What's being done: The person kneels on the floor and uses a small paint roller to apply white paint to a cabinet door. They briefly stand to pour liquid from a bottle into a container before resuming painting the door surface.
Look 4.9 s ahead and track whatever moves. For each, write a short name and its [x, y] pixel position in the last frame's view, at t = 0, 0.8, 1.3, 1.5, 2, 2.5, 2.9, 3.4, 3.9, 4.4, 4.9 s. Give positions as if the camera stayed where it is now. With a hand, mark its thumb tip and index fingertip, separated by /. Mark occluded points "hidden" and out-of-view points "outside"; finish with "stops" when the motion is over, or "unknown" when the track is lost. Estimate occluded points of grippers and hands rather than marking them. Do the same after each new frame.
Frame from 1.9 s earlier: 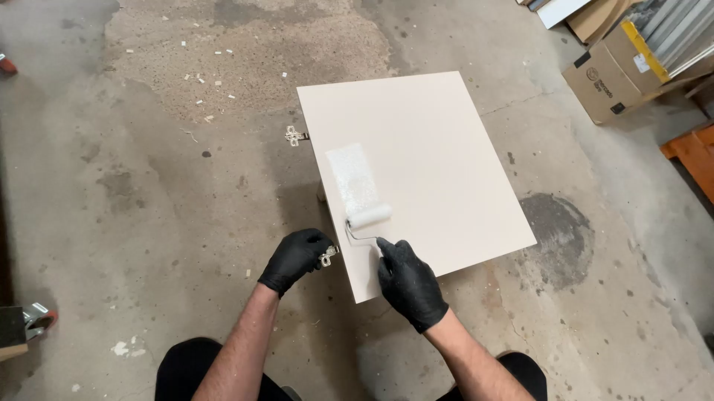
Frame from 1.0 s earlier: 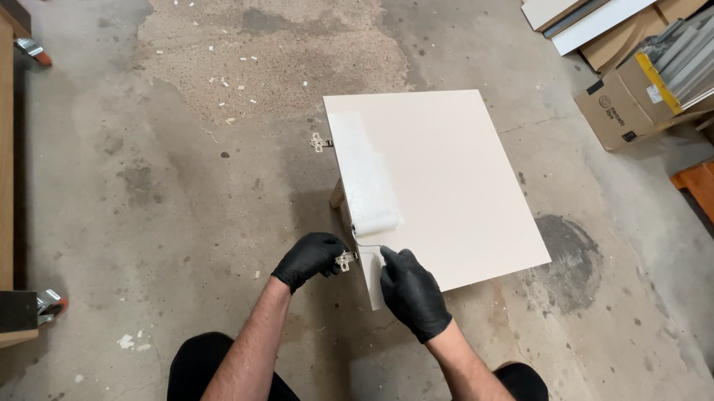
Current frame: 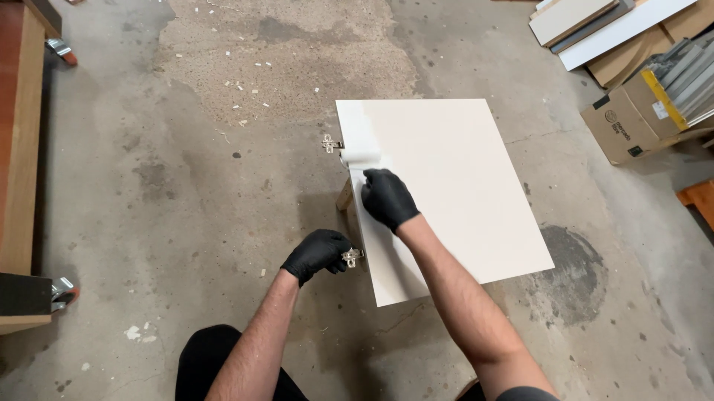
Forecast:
small paint roller: [360, 157] [372, 226] [377, 260] [387, 298] [394, 301] [426, 280] [376, 289] [450, 272] [450, 268] [399, 233] [395, 191]
left hand: [355, 245]/[350, 250] [344, 249]/[344, 253] [345, 248]/[342, 253] [343, 246]/[341, 251] [338, 248]/[340, 253] [340, 248]/[340, 253] [338, 249]/[335, 254] [338, 248]/[336, 253] [337, 247]/[336, 250] [343, 248]/[341, 252] [347, 250]/[345, 254]
right hand: [362, 187]/[366, 176] [377, 292]/[374, 267] [383, 314]/[382, 285] [401, 359]/[398, 328] [444, 333]/[422, 314] [467, 280]/[457, 275] [417, 289]/[411, 286] [491, 285]/[482, 276] [491, 284]/[483, 277] [419, 264]/[415, 254] [403, 221]/[400, 211]

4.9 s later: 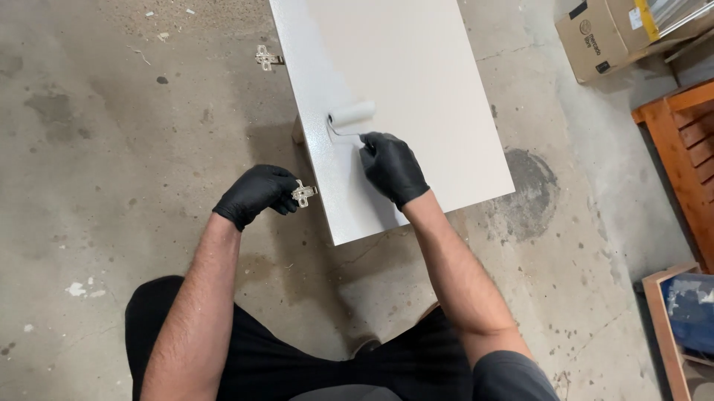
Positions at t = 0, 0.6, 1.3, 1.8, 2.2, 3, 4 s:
small paint roller: [353, 116] [338, 69] [355, 128] [359, 219] [316, 73] [347, 187] [469, 199]
left hand: [302, 186]/[300, 190] [306, 186]/[304, 191] [307, 188]/[305, 192] [305, 190]/[305, 193] [308, 187]/[306, 191] [308, 190]/[307, 194] [287, 196]/[292, 194]
right hand: [362, 150]/[359, 138] [349, 90]/[349, 87] [366, 164]/[365, 152] [373, 265]/[369, 247] [322, 102]/[325, 94] [357, 234]/[353, 217] [509, 195]/[499, 192]

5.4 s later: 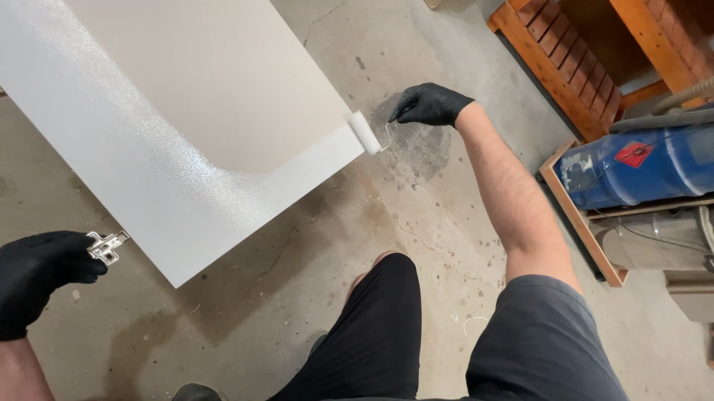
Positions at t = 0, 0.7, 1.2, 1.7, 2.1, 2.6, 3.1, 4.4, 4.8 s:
small paint roller: [366, 133] [376, 118] [377, 135] [345, 108] [338, 102] [350, 120] [280, 12] [259, 21] [332, 155]
left hand: [80, 245]/[96, 239] [85, 243]/[100, 240] [87, 238]/[102, 238] [92, 238]/[105, 235] [109, 268]/[110, 244] [110, 264]/[116, 241] [112, 239]/[130, 232] [110, 241]/[126, 239] [110, 244]/[125, 241]
right hand: [399, 122]/[393, 122] [412, 116]/[404, 115] [400, 171]/[396, 158] [369, 136]/[361, 128] [362, 125]/[355, 120] [375, 143]/[369, 138] [304, 30]/[294, 30] [287, 47]/[278, 39] [362, 179]/[355, 169]

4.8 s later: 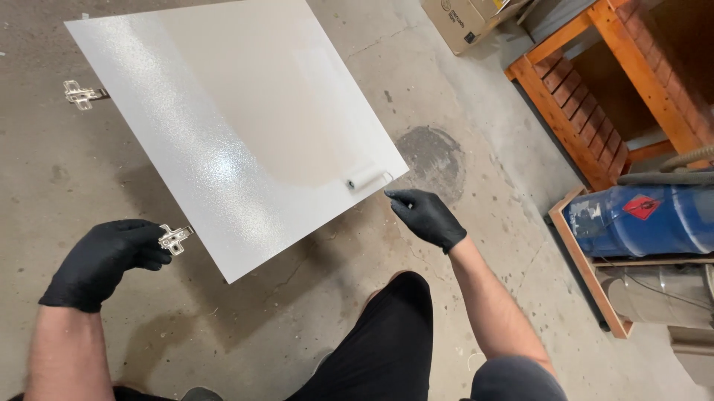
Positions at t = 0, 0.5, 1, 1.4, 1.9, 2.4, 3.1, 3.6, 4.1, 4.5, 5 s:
small paint roller: [367, 178] [296, 54] [353, 197] [299, 332] hidden hidden hidden hidden hidden hidden hidden
left hand: [161, 238]/[173, 237] [163, 238]/[176, 234] [180, 269]/[177, 274] outside unknown
right hand: [394, 203]/[386, 193] [315, 76]/[311, 72] [380, 220]/[374, 212] [392, 380]/[385, 349] unknown

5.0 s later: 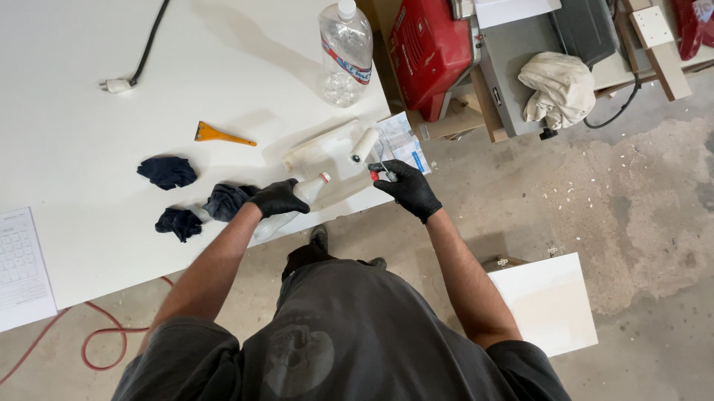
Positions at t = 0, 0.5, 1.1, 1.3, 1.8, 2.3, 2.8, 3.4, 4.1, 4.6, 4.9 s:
small paint roller: [365, 145] [363, 147] [362, 139] [348, 128] [313, 139] [318, 134] [334, 98] [336, 156] [331, 167] [335, 160] [350, 157]
small plastic bottle of white liquid: [308, 190] [307, 191] [311, 179] [314, 180] [321, 182] [317, 178] [307, 150] [279, 111] [273, 112] stops
red bottle cap: [375, 176] [374, 176] [369, 174] [355, 165] [339, 168] [333, 165] [324, 134] [273, 95] [266, 95] stops
left hand: [313, 213]/[300, 188] [312, 213]/[299, 189] [316, 201]/[305, 173] [321, 201]/[311, 171] [326, 203]/[317, 171] [323, 199]/[315, 167] [318, 171]/[307, 139] [307, 128]/[285, 99] [299, 171]/[290, 166] [296, 163]/[292, 163] [295, 165]/[292, 164]
right hand: [371, 182]/[373, 166] [370, 183]/[372, 167] [365, 182]/[368, 166] [351, 174]/[353, 155] [340, 173]/[343, 161] [337, 170]/[341, 160] [339, 139]/[346, 130] [347, 178]/[348, 169] [345, 189]/[345, 187] [353, 181]/[357, 184] [363, 180]/[362, 173]

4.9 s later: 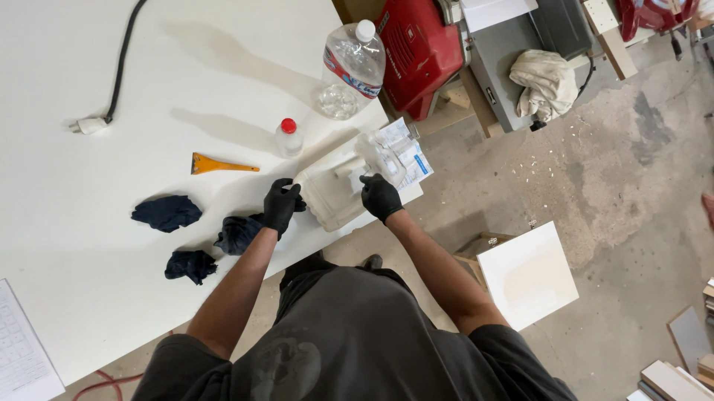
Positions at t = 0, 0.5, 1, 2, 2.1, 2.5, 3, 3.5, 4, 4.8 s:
small paint roller: [348, 167] [346, 183] [363, 177] [522, 288] [517, 282] [507, 267] [511, 261] [509, 260] [510, 257] [526, 246]
left hand: [299, 185]/[293, 182] [295, 186]/[290, 184] [284, 176]/[273, 167] [492, 247]/[487, 242] [493, 244]/[489, 238] [482, 230]/[478, 223] [478, 232]/[474, 226] [480, 238]/[481, 233] [485, 232]/[485, 232] [497, 230]/[496, 232]
right hand: [365, 188]/[362, 181] [360, 201]/[354, 195] [377, 211]/[378, 193] [506, 297]/[518, 294] [500, 290]/[511, 288] [494, 275]/[500, 273] [496, 268]/[504, 266] [496, 269]/[502, 267] [496, 264]/[505, 263] [511, 255]/[519, 253]

